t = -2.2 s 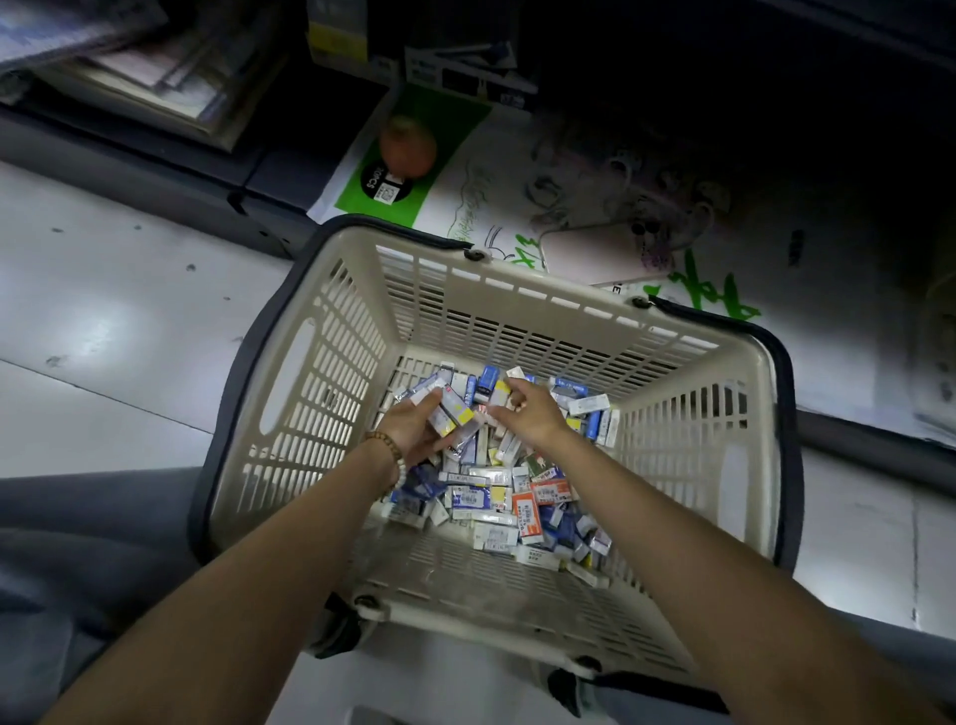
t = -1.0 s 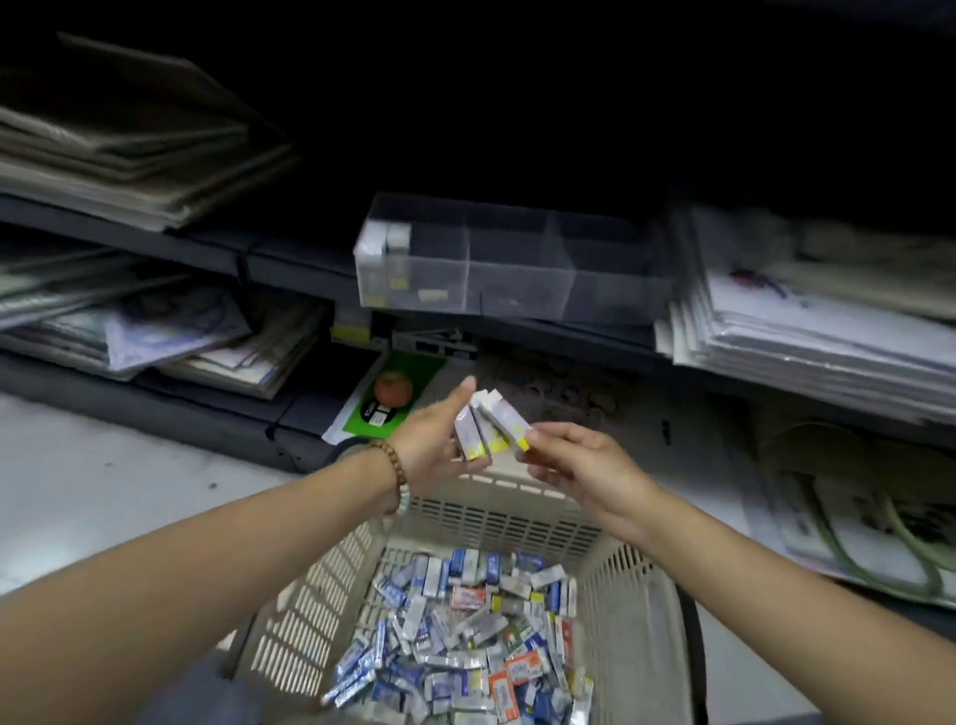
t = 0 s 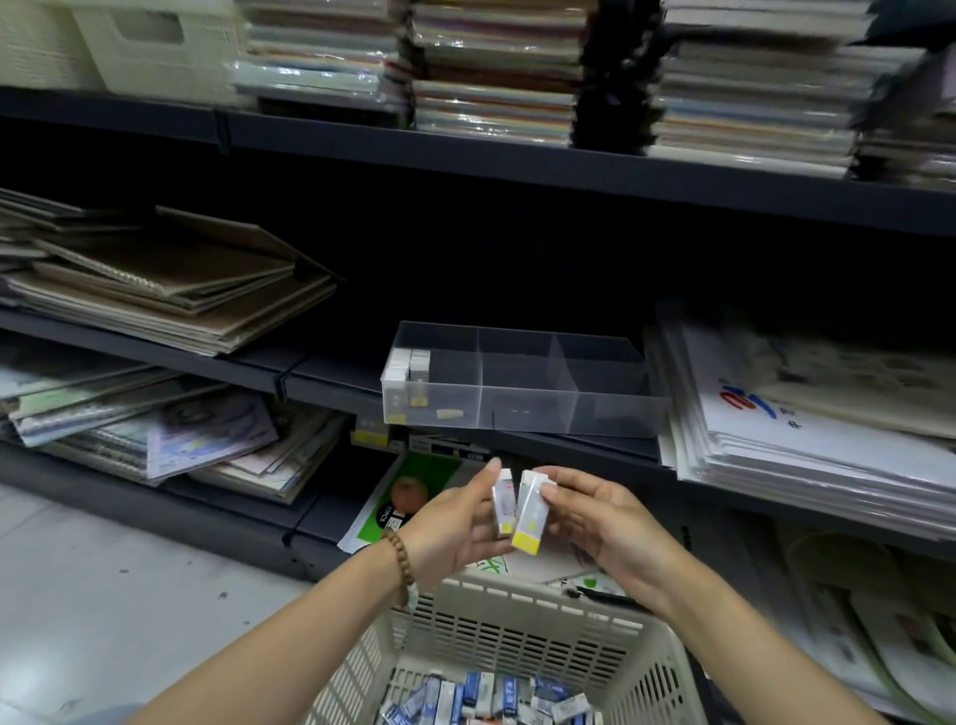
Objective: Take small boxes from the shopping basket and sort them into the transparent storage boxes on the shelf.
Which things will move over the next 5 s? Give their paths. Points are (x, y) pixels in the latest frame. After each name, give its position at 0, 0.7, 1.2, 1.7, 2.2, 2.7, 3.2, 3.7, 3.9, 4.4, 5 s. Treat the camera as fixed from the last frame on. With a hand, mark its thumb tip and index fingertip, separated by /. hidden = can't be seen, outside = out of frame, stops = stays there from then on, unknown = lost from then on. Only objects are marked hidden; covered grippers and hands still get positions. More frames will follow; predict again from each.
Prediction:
bunch of small white and yellow boxes: (518, 508) (484, 430) (421, 324) (423, 368) (418, 371) (414, 380) stops
left hand: (505, 466)/(530, 493) (489, 434)/(481, 433) (375, 331)/(376, 312) (369, 364)/(394, 365) (374, 367)/(388, 363) (390, 379)/(388, 365) (443, 583)/(437, 552) outside outside outside (466, 703)/(458, 711)
right hand: (540, 490)/(523, 478) (493, 415)/(480, 406) (430, 312)/(417, 317) (413, 368)/(422, 347) (406, 367)/(425, 363) (420, 345)/(427, 345) (550, 619)/(541, 623) outside outside/(524, 721) outside (539, 675)/(532, 665)

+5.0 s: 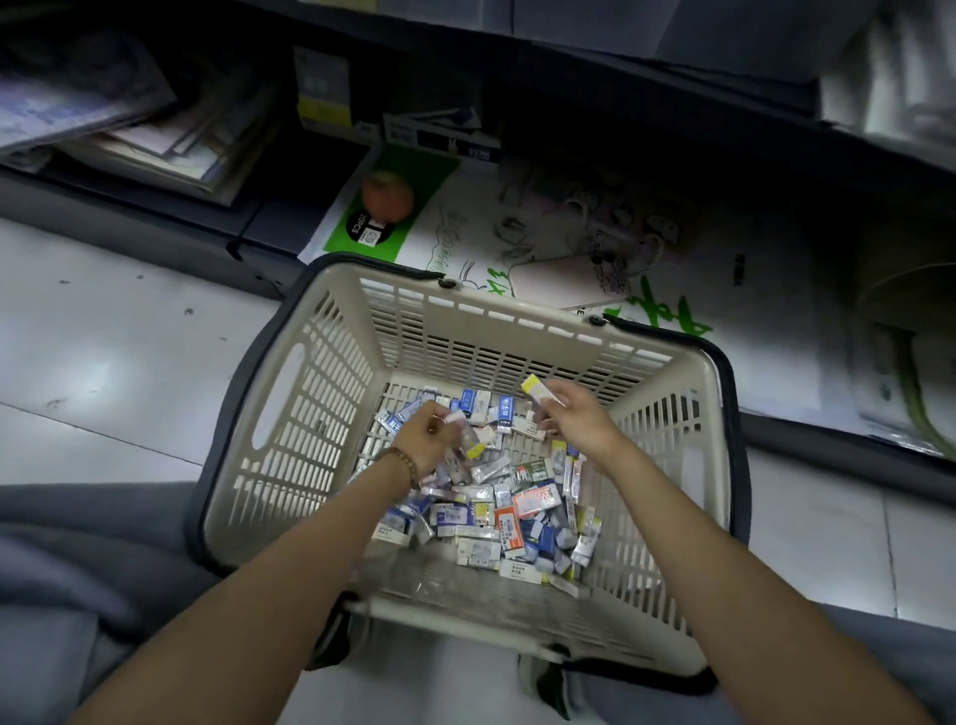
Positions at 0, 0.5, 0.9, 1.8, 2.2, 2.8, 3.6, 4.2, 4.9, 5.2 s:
bunch of small white and yellow boxes: (466, 437) (433, 447) (431, 442) (420, 437) (421, 421) (517, 228) (565, 158) outside outside outside
left hand: (461, 419)/(452, 425) (437, 409)/(451, 429) (456, 440)/(435, 424) (419, 401)/(433, 428) (431, 386)/(425, 401) (557, 146)/(591, 216) (596, 204)/(616, 212) outside outside outside
right hand: (540, 399)/(533, 389) (479, 424)/(467, 405) (532, 426)/(533, 412) (490, 499)/(486, 473) (498, 490)/(492, 478) (645, 210)/(599, 181) (608, 113)/(547, 89) outside outside outside

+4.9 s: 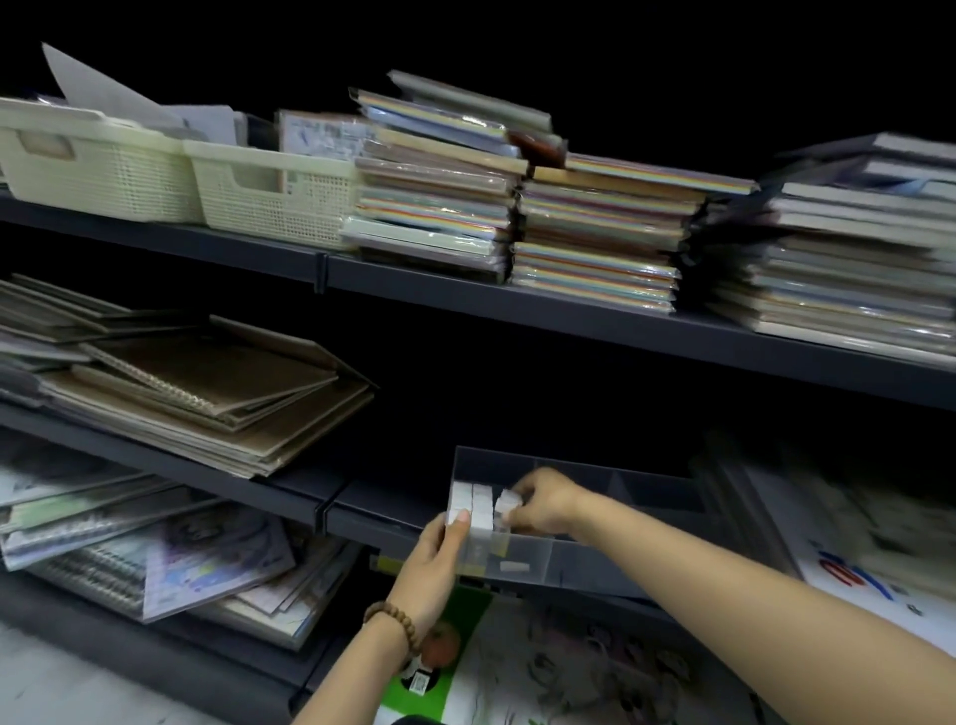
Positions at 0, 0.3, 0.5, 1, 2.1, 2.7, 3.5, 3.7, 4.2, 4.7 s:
left hand: (463, 509)/(453, 500) (465, 507)/(452, 499) (465, 512)/(453, 500) (476, 546)/(448, 513) outside outside outside outside outside outside
right hand: (497, 513)/(516, 484) (492, 509)/(512, 508) (495, 505)/(506, 505) (510, 491)/(518, 490) outside outside outside outside outside outside

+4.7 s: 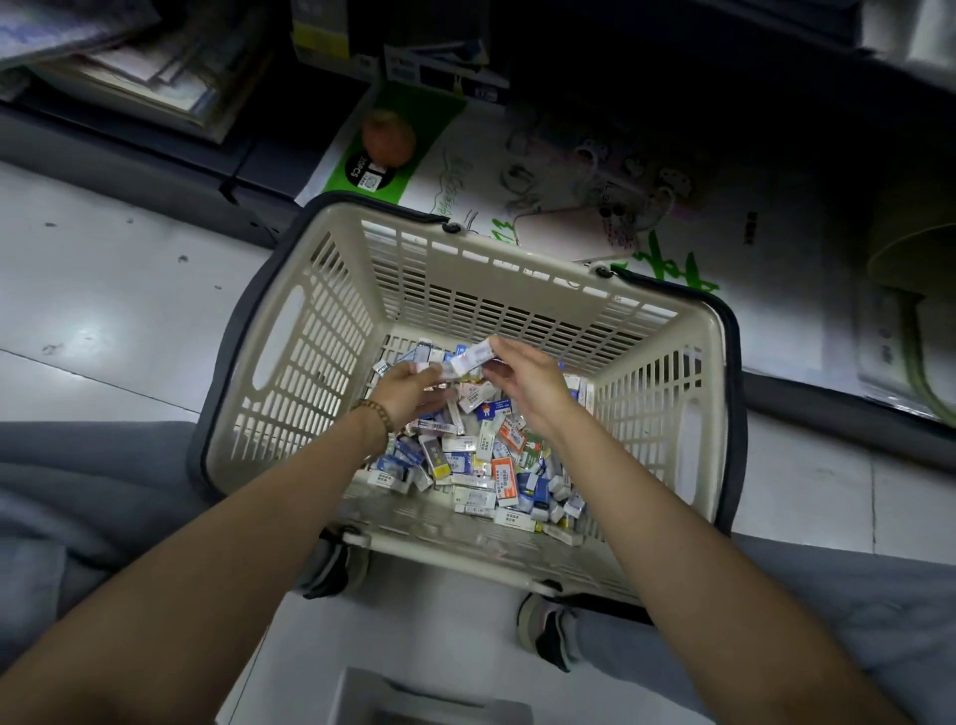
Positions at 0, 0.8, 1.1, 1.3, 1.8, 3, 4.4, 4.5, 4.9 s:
bunch of small white and yellow boxes: (460, 363) (379, 380) (376, 381) (395, 385) (394, 374) (560, 99) outside outside outside
left hand: (439, 366)/(436, 373) (386, 371)/(383, 374) (378, 363)/(386, 367) (385, 339)/(413, 367) (390, 342)/(399, 361) (607, 154)/(627, 108) outside outside outside
right hand: (489, 347)/(484, 344) (415, 463)/(430, 456) (410, 445)/(423, 443) (423, 382)/(433, 377) (458, 364)/(470, 342) (606, 70)/outside outside outside outside

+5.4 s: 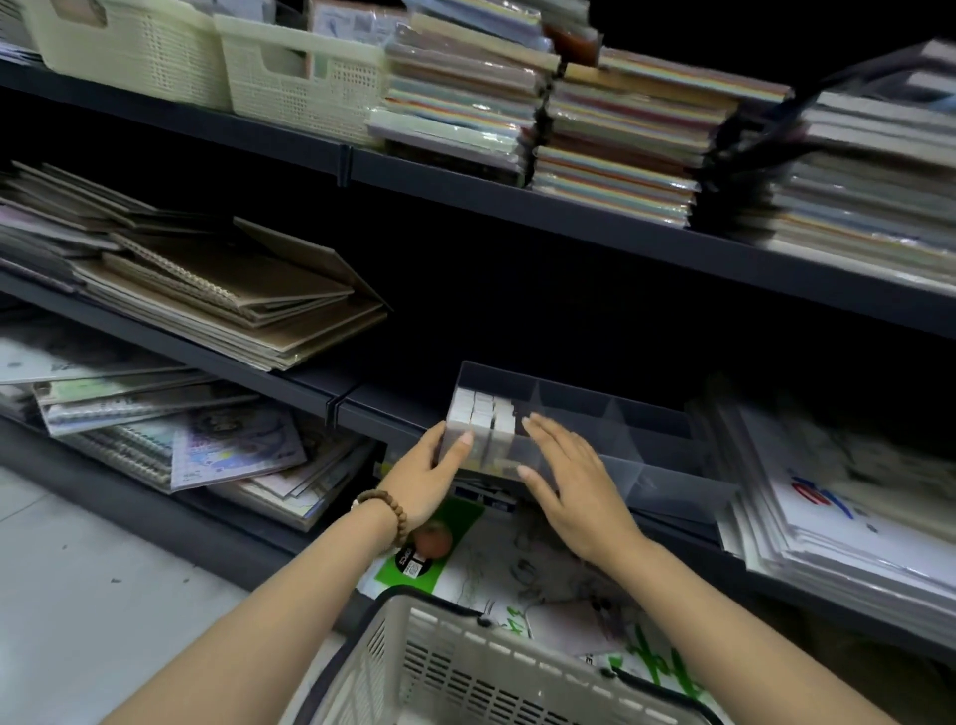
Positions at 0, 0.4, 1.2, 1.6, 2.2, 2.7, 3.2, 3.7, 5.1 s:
left hand: (470, 431)/(451, 418) (508, 640)/(478, 600) outside outside outside outside outside outside outside
right hand: (516, 465)/(522, 412) (589, 682)/(579, 645) outside outside outside outside outside outside outside

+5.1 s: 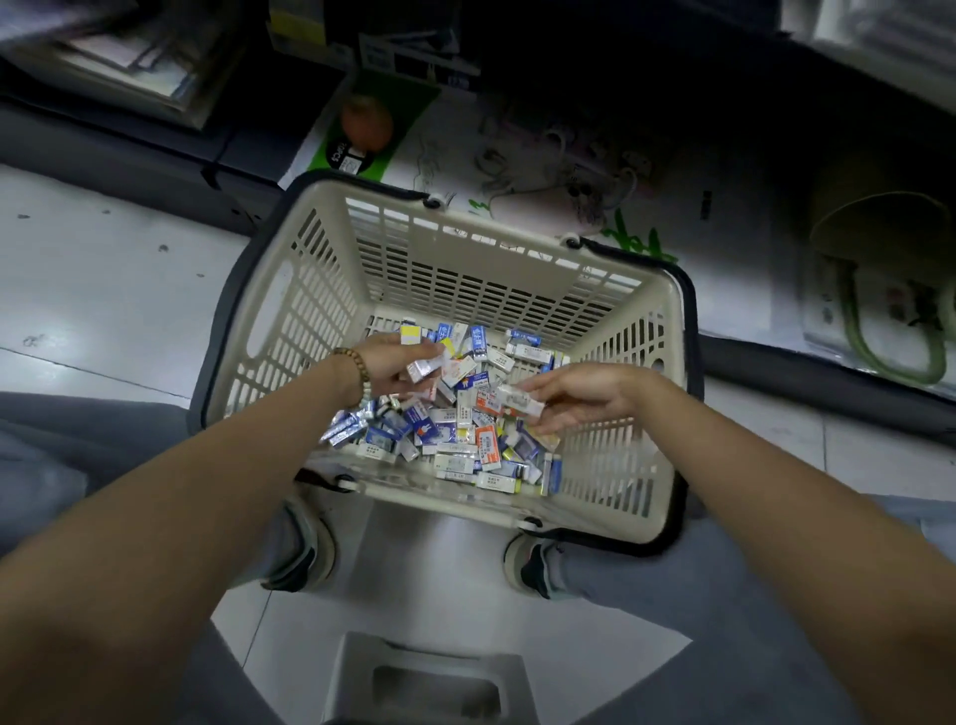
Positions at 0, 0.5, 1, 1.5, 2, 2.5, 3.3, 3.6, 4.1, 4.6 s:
small white box with yellow end: (409, 338) (400, 349) (394, 360) (420, 285) (412, 60) (496, 100) (524, 86) (523, 47) hidden hidden
small white box with yellow end: (429, 362) (420, 372) (413, 383) (450, 305) (475, 63) (526, 89) (535, 99) hidden hidden hidden
small white box with yellow end: hidden hidden hidden (525, 350) (596, 117) (570, 55) (582, 33) (546, 80) (584, 25) outside
left hand: (445, 349)/(434, 352) (434, 359)/(429, 365) (426, 369)/(424, 373) (462, 286)/(451, 304) (480, 52)/(483, 78) (535, 5)/(545, 55) (501, 27)/(517, 45) (511, 0)/(526, 26) outside/(552, 3) outside
right hand: (533, 401)/(509, 394) (541, 448)/(549, 462) (527, 470)/(548, 467) (529, 340)/(521, 321) (612, 43)/(584, 46) (592, 69)/(589, 75) (617, 30)/(590, 37) (577, 73)/(567, 68) outside/(557, 11) outside

